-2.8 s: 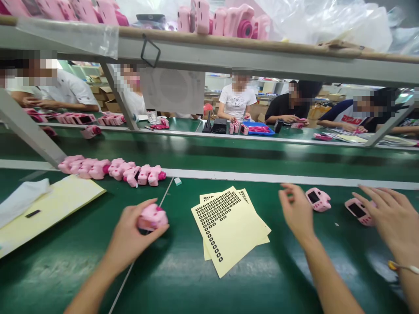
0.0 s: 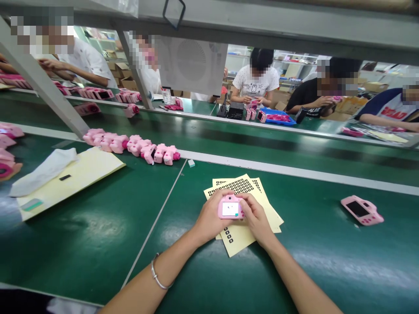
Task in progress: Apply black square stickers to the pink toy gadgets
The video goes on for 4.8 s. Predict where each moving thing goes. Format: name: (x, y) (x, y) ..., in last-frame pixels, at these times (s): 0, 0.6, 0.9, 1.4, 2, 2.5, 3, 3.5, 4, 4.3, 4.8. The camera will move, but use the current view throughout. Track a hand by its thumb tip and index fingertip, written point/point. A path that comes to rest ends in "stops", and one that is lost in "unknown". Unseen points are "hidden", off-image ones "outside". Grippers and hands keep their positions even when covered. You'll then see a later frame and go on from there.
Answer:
pink toy camera: (231, 208) (231, 208) (230, 205) (219, 196) (219, 197) (219, 197) (228, 207) (230, 210) stops
small black square sticker: hidden hidden hidden (223, 220) (223, 222) (223, 222) (233, 199) (234, 202) (233, 202) (233, 202) hidden
left hand: (238, 218)/(234, 194) (241, 220)/(234, 194) (239, 215)/(231, 192) (228, 205)/(219, 185) (229, 205)/(221, 186) (228, 205)/(221, 186) (230, 210)/(234, 193) (232, 213)/(238, 197) (233, 213)/(239, 199) (233, 212)/(239, 199) (235, 201)/(240, 197)
right hand: (241, 200)/(235, 199) (241, 201)/(235, 199) (241, 200)/(237, 195) (228, 221)/(226, 224) (226, 222)/(225, 224) (227, 222)/(227, 223) (238, 202)/(236, 204) stops

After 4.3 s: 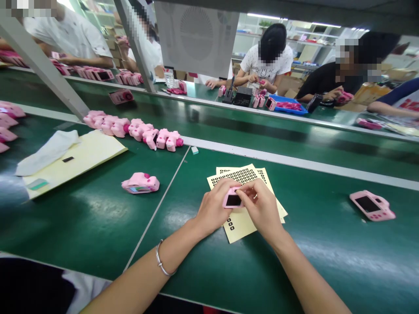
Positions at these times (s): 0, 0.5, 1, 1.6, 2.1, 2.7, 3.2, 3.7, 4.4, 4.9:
pink toy camera: (233, 198) (235, 197) (234, 198) (232, 201) (258, 181) (340, 189) (342, 192) stops
pink toy camera: (140, 183) (140, 183) (140, 183) (140, 183) (140, 183) (160, 181) (239, 192) stops
left hand: (235, 200)/(242, 187) (239, 189)/(243, 186) (234, 187)/(239, 185) (237, 191)/(240, 190) (209, 179)/(211, 165) (174, 184)/(165, 168) (246, 203)/(245, 176) (245, 210)/(246, 183) stops
right hand: (240, 191)/(244, 190) (241, 193)/(242, 192) (241, 192)/(242, 194) (241, 197)/(242, 196) (270, 182)/(271, 182) (339, 191)/(352, 186) (243, 192)/(242, 185) (250, 191)/(252, 191) (251, 190)/(250, 181) (251, 189)/(249, 181)

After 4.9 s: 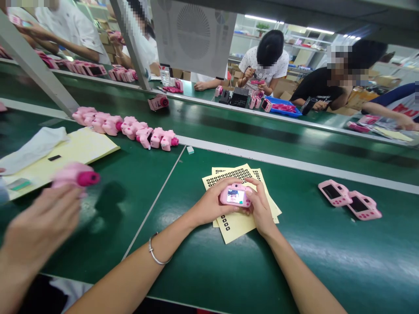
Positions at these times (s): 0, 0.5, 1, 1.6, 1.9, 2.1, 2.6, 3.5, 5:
pink toy camera: (236, 195) (234, 195) (224, 183) (223, 184) (223, 184) (223, 184) (234, 196) (234, 198) (229, 194)
small black square sticker: hidden hidden hidden (220, 215) (219, 215) (219, 215) (239, 187) (237, 189) hidden
left hand: (240, 209)/(243, 183) (240, 210)/(241, 183) (222, 174)/(227, 172) (217, 172)/(227, 173) (218, 172)/(227, 173) (219, 172)/(228, 173) (230, 189)/(243, 183) (229, 193)/(244, 185) (232, 185)/(235, 184)
right hand: (247, 190)/(245, 182) (245, 190)/(245, 181) (222, 213)/(223, 214) (223, 213)/(224, 216) (222, 213)/(224, 217) (218, 215)/(220, 212) (367, 210)/(346, 203) (240, 196)/(239, 192) (237, 197)/(239, 189)

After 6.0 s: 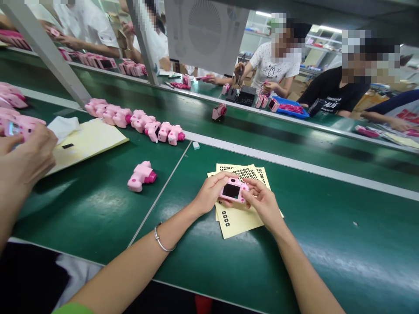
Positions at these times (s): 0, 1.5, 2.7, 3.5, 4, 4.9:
pink toy camera: (234, 190) hidden (343, 199) stops
pink toy camera: (141, 176) (160, 174) (240, 191) (240, 190) (239, 190) (232, 182)
left hand: (232, 179)/(238, 178) (174, 186)/(166, 160) (243, 201)/(237, 184) (243, 201)/(239, 179) (247, 205)/(246, 178) (234, 196)/(235, 171)

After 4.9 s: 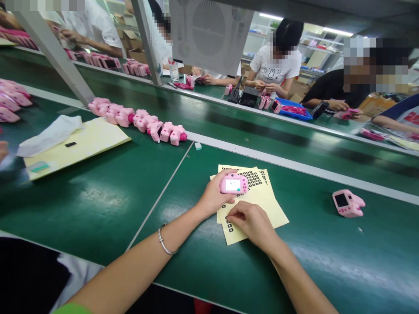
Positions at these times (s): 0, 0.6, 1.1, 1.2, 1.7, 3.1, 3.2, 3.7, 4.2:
pink toy camera: (234, 184) (235, 184) (236, 187) (237, 190) (239, 194) (239, 194) (239, 194) (240, 195) (263, 184)
small black square sticker: (227, 218) (227, 217) (241, 197) (247, 188) (243, 186) hidden hidden hidden hidden
left hand: (236, 198)/(238, 173) (235, 198)/(239, 173) (234, 198)/(242, 176) (236, 199)/(245, 179) (237, 199)/(250, 183) (241, 185)/(245, 181) (241, 184)/(245, 180) (244, 187)/(245, 183) (239, 189)/(242, 169)
right hand: (231, 217)/(230, 221) (230, 217)/(230, 219) (243, 198)/(243, 201) (249, 191)/(248, 193) (248, 188)/(248, 190) (247, 188)/(245, 189) (247, 188)/(245, 188) (244, 193)/(246, 190) (274, 184)/(274, 183)

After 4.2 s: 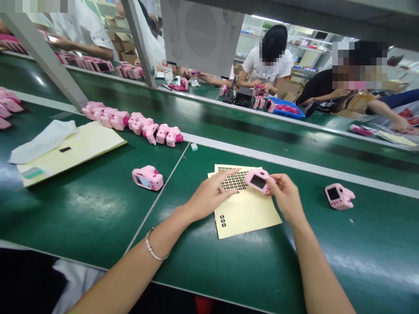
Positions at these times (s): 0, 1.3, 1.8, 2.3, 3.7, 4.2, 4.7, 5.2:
pink toy camera: (259, 181) (317, 189) stops
pink toy camera: (148, 179) (237, 189) (236, 191) (235, 191) (231, 186) (232, 186) (233, 190) (234, 191)
small black square sticker: (222, 217) (222, 217) (222, 217) (222, 217) (223, 218) (223, 219) (237, 187) (236, 183)
left hand: (234, 187)/(237, 168) (243, 201)/(241, 174) (246, 205)/(242, 178) (244, 205)/(243, 179) (236, 198)/(235, 176) (237, 198)/(236, 175) (239, 198)/(240, 178) (241, 199)/(243, 181)
right hand: (268, 181)/(269, 180) (243, 188)/(246, 185) (244, 189)/(246, 186) (243, 189)/(245, 186) (227, 221)/(227, 222) (229, 221)/(228, 222) (241, 189)/(240, 190) (241, 186)/(239, 186)

